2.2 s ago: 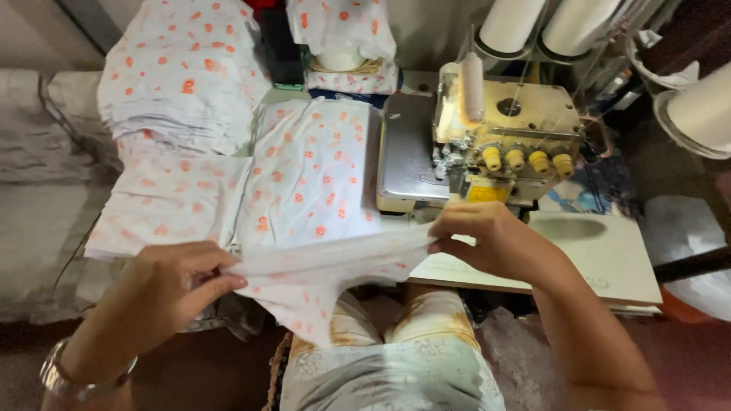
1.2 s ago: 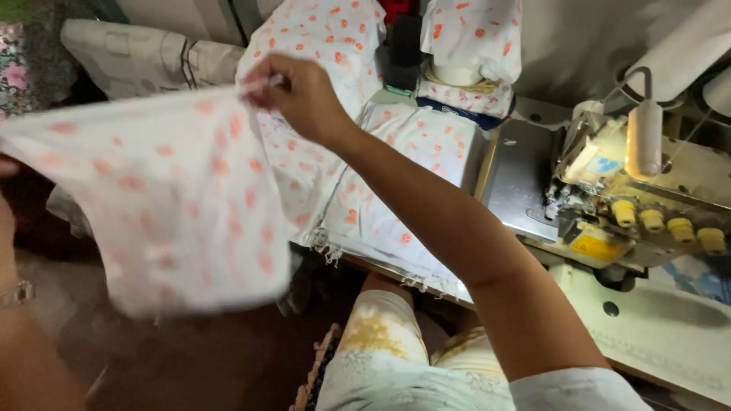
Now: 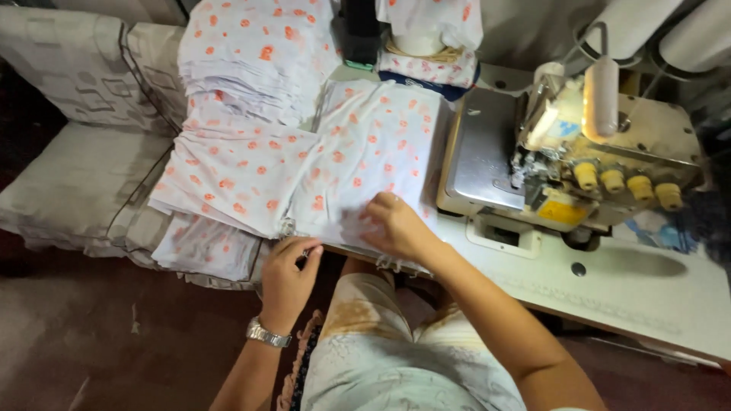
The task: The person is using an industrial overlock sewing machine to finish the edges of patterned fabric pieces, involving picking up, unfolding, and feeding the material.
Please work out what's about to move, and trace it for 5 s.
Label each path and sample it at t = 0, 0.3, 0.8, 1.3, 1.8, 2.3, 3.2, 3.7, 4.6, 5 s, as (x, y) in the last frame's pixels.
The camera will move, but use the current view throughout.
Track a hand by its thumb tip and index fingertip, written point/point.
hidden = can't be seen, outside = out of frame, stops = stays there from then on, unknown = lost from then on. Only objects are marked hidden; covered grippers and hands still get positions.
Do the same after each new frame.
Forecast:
white fabric piece with orange print: (371, 160) (371, 161) (375, 156) (376, 152) (375, 151) (373, 150) (487, 237) (525, 229) (442, 209) (440, 205)
left hand: (321, 249)/(320, 244) (359, 253)/(364, 257) (366, 204)/(362, 216) (359, 213)/(358, 224) (369, 199)/(371, 206) (376, 202)/(372, 195) (360, 192)/(361, 197) (418, 115)/(415, 133) (490, 164)/(499, 140) (507, 205)/(519, 202)
right hand: (363, 236)/(363, 221) (376, 223)/(378, 224) (384, 216)/(385, 205) (379, 199)/(374, 185) (378, 198)/(379, 188) (383, 190)/(384, 185) outside/(727, 159) outside (506, 231)/(541, 196) (524, 223)/(551, 194)

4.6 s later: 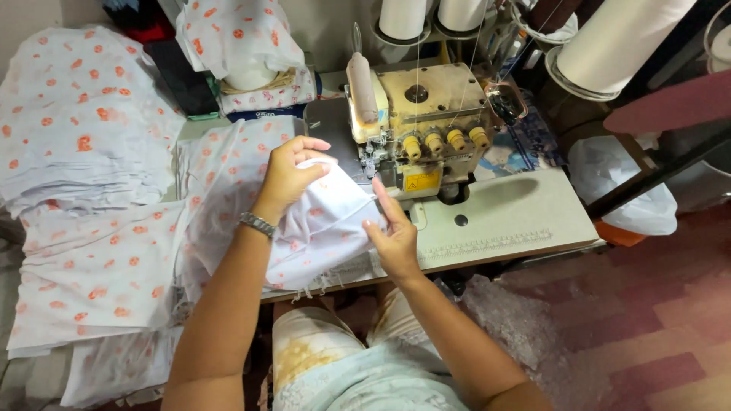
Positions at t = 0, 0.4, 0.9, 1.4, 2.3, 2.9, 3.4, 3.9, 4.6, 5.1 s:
white fabric piece with orange print: (320, 223) (317, 218) (326, 204) (331, 206) (326, 212) (325, 205) (317, 212) (294, 202) (254, 210) (271, 212)
left hand: (329, 170)/(328, 146) (358, 200)/(366, 193) (383, 199)/(360, 158) (373, 197)/(361, 151) (372, 197)/(359, 151) (305, 201)/(308, 194) (274, 200)/(279, 201) (188, 216)/(195, 186) (157, 176)/(153, 150) (188, 210)/(193, 171)
right hand: (366, 224)/(378, 182) (381, 208)/(391, 175) (385, 199)/(402, 164) (378, 198)/(397, 165) (363, 219)/(366, 223) (367, 218)/(371, 220) (371, 215)/(374, 223) (379, 211)/(384, 220) (366, 242)/(372, 241) (365, 247)/(363, 247)

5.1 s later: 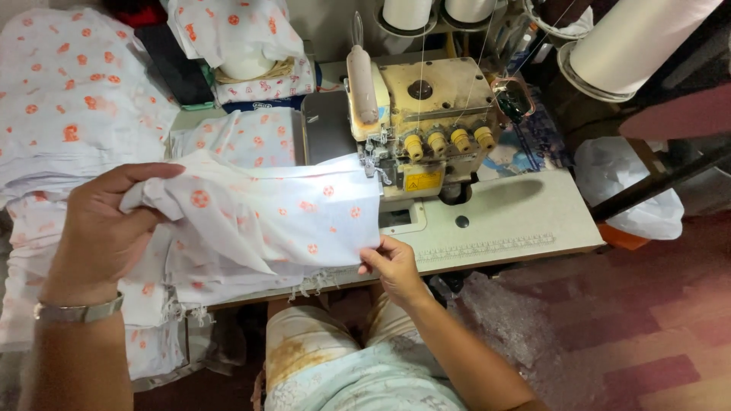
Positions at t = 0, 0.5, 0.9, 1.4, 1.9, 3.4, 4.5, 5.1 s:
white fabric piece with orange print: (263, 215) (273, 214) (278, 216) (280, 215) (284, 211) (295, 219) (292, 222) (302, 216)
left hand: (172, 213)/(177, 173) (169, 184)/(187, 162) (175, 184)/(191, 164) (188, 184)/(197, 171) (184, 186)/(196, 172) (232, 196)/(240, 200) (221, 221)/(222, 187) (240, 253)/(247, 213)
right hand: (361, 251)/(360, 251) (362, 252)/(360, 253) (362, 252)/(359, 252) (363, 248)/(360, 250) (365, 238)/(367, 243) (367, 224)/(369, 226) stops

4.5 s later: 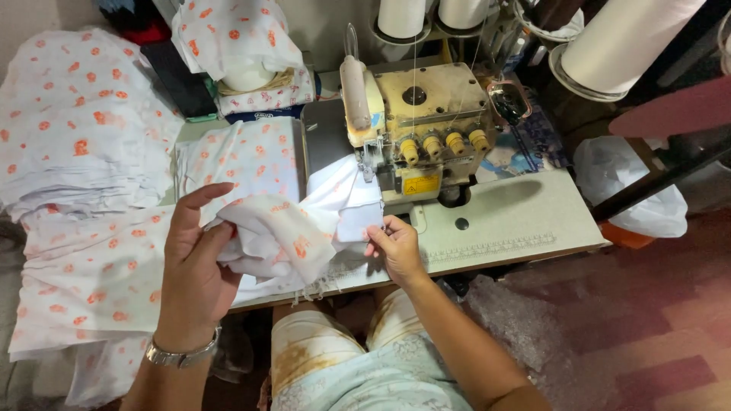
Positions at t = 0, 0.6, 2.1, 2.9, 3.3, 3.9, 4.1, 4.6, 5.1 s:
white fabric piece with orange print: (291, 228) (301, 222) (298, 210) (303, 213) (303, 213) (302, 216) (302, 218) stops
left hand: (222, 228)/(222, 196) (240, 259)/(246, 220) (227, 206)/(228, 197) (244, 210)/(249, 194) (247, 210)/(248, 192) (252, 216)/(247, 189) (250, 220)/(248, 191) (256, 227)/(252, 197) (258, 231)/(253, 202)

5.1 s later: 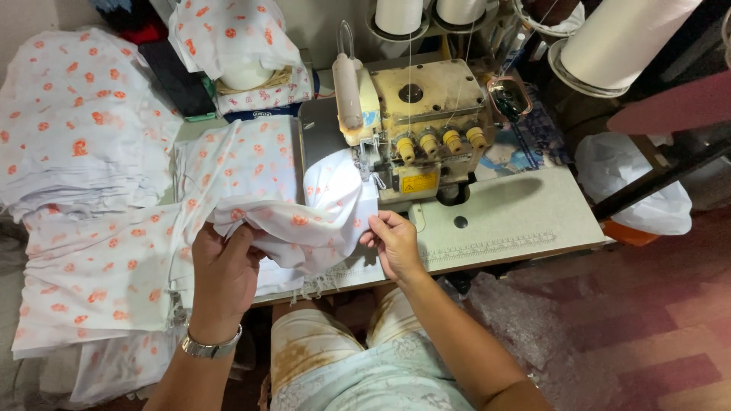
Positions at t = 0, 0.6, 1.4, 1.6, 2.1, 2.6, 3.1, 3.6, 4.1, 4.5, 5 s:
white fabric piece with orange print: (303, 220) (298, 219) (281, 206) (283, 206) (280, 230) (300, 267) (373, 280) (386, 257) (378, 277) (334, 266) (329, 262)
left hand: (253, 231)/(247, 203) (247, 229)/(238, 196) (228, 228)/(210, 221) (226, 241)/(213, 234) (222, 277)/(213, 270) (249, 345)/(240, 340) (370, 345)/(353, 342) (384, 332)/(388, 302) (365, 242)/(362, 250) (266, 238)/(257, 262) (223, 280)/(213, 291)
right hand: (371, 217)/(369, 218) (361, 224)/(366, 219) (333, 221)/(335, 187) (330, 212)/(334, 182) (321, 209)/(326, 183) (329, 236)/(328, 200) (385, 199)/(383, 195) (396, 184)/(396, 177) (389, 241)/(394, 219) (418, 246)/(414, 234) (429, 215)/(426, 210)

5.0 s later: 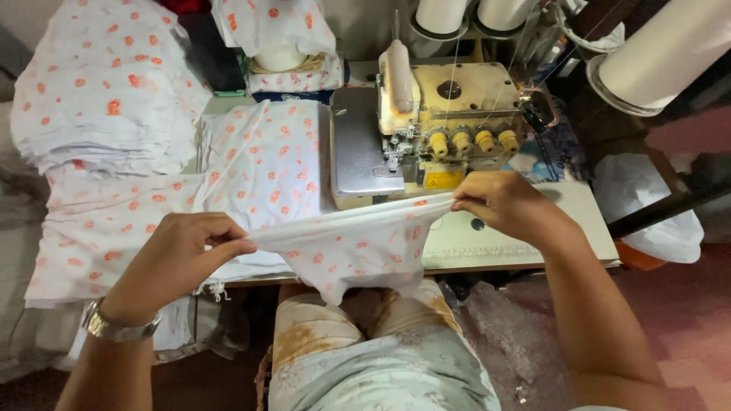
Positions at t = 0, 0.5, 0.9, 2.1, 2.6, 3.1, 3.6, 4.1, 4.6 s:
white fabric piece with orange print: (354, 243) (262, 338) (27, 302) (89, 243) stops
white fabric piece with orange print: (263, 171) (263, 171) (263, 171) (230, 183) (234, 182) (232, 188) (232, 212) (333, 206) (279, 215)
left hand: (255, 247)/(244, 256) (136, 397)/(129, 389) outside (190, 295)/(192, 288) (240, 245)/(255, 240) (265, 220)/(261, 234) (187, 222)/(163, 217) (197, 225)/(189, 229) (244, 80)/(240, 77)
right hand: (456, 209)/(454, 204) (364, 274)/(355, 275) (30, 148)/(17, 155) (232, 224)/(227, 215) (267, 229)/(266, 227) (264, 246)/(250, 219) (302, 193)/(294, 205) (399, 121)/(407, 135) (392, 233)/(372, 242)

